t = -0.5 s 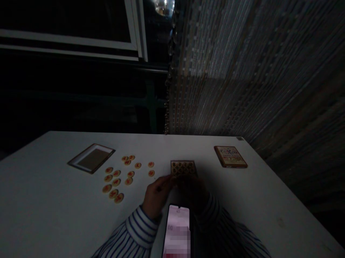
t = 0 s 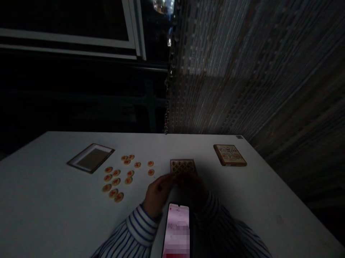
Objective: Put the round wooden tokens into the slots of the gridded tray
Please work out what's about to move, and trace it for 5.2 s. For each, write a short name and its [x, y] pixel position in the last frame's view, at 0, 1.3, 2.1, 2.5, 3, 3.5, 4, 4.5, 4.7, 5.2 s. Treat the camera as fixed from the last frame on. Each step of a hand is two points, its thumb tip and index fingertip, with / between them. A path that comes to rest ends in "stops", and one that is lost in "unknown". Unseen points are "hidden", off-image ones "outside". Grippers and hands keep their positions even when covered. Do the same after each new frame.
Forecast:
right hand: [177, 180]/[175, 179] [181, 182]/[177, 178] [198, 178]/[196, 173] [196, 178]/[195, 175] [195, 179]/[194, 176] [194, 180]/[193, 177] stops

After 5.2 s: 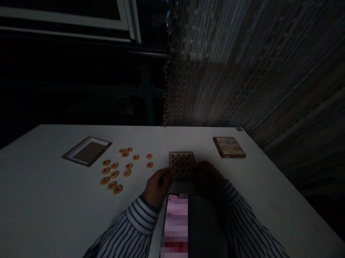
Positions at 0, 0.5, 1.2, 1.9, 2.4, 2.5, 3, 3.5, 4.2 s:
left hand: [170, 176]/[171, 170] [170, 176]/[171, 170] [170, 177]/[172, 170] [170, 177]/[171, 170] [170, 178]/[172, 175] [169, 179]/[171, 177] [136, 195]/[138, 191] [117, 194]/[114, 184] [122, 190]/[120, 182]
right hand: [195, 174]/[193, 169] [195, 173]/[193, 170] [194, 173]/[194, 170] [203, 166]/[202, 165] [204, 164]/[203, 163] [205, 163]/[203, 163] [196, 166]/[194, 164] [156, 186]/[151, 183] [149, 197]/[143, 197]

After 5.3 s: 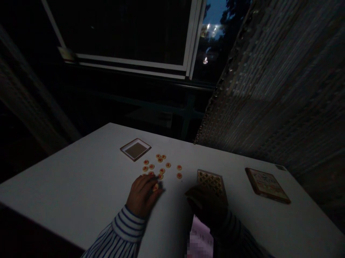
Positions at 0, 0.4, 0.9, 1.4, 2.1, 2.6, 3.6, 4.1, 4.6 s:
round wooden token with red character: [156, 187] [164, 186] [175, 187] [186, 185] [196, 181] [195, 191] hidden hidden hidden
left hand: [159, 191]/[158, 180] [168, 191]/[168, 181] [178, 191]/[178, 183] [190, 189]/[190, 180] [199, 185]/[199, 177] [201, 192]/[202, 185] [208, 200]/[210, 193] [204, 193]/[207, 190] [204, 194]/[207, 193]
right hand: [192, 199]/[186, 196] [206, 196]/[200, 192] [218, 191]/[213, 189] [224, 189]/[220, 185] [224, 189]/[219, 186] [223, 191]/[218, 188] [209, 196]/[205, 195] [208, 194]/[204, 190] [210, 196]/[205, 194]

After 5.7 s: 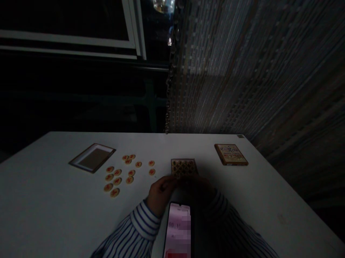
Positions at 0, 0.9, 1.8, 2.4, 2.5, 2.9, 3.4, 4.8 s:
right hand: [183, 183]/[178, 180] [183, 182]/[178, 182] [183, 185]/[181, 182] [193, 178]/[190, 175] [194, 178]/[191, 175] [191, 181]/[190, 176] stops

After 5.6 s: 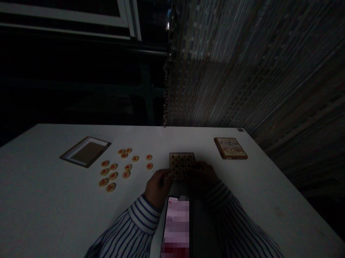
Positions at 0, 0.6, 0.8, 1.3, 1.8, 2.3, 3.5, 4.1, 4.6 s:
left hand: [171, 176]/[171, 172] [171, 177]/[172, 172] [171, 177]/[171, 172] [171, 177]/[171, 172] [171, 177]/[171, 172] [170, 178]/[171, 175] [169, 179]/[170, 176] [142, 187]/[145, 182] [111, 188]/[111, 180]
right hand: [188, 176]/[188, 172] [190, 176]/[190, 171] [194, 175]/[193, 170] [195, 175]/[194, 171] [200, 167]/[198, 163] [205, 163]/[203, 161] [204, 162]/[201, 160] [198, 160]/[195, 158] [168, 165]/[166, 164]

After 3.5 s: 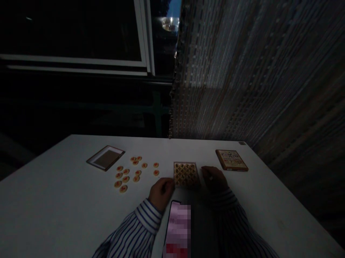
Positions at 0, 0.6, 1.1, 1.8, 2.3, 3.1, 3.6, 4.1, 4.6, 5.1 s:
round wooden token with red character: [123, 188] [123, 188] [124, 189] [124, 189] [125, 189] [124, 188] [125, 186] [135, 181] [145, 172] [154, 163]
left hand: [173, 184]/[174, 182] [151, 188]/[153, 184] [125, 186]/[126, 180] [124, 192]/[123, 187] [125, 192]/[123, 186] [125, 192]/[122, 184] [127, 191]/[124, 181] [136, 186]/[133, 177] [146, 176]/[143, 167] [156, 166]/[152, 158]
right hand: [204, 171]/[201, 169] [197, 167]/[195, 166] [172, 169]/[171, 169] [147, 188]/[144, 186] [147, 191]/[144, 190] [148, 190]/[145, 187] [159, 182]/[156, 180] [164, 178]/[161, 176] [169, 172]/[167, 169] [175, 167]/[172, 165]

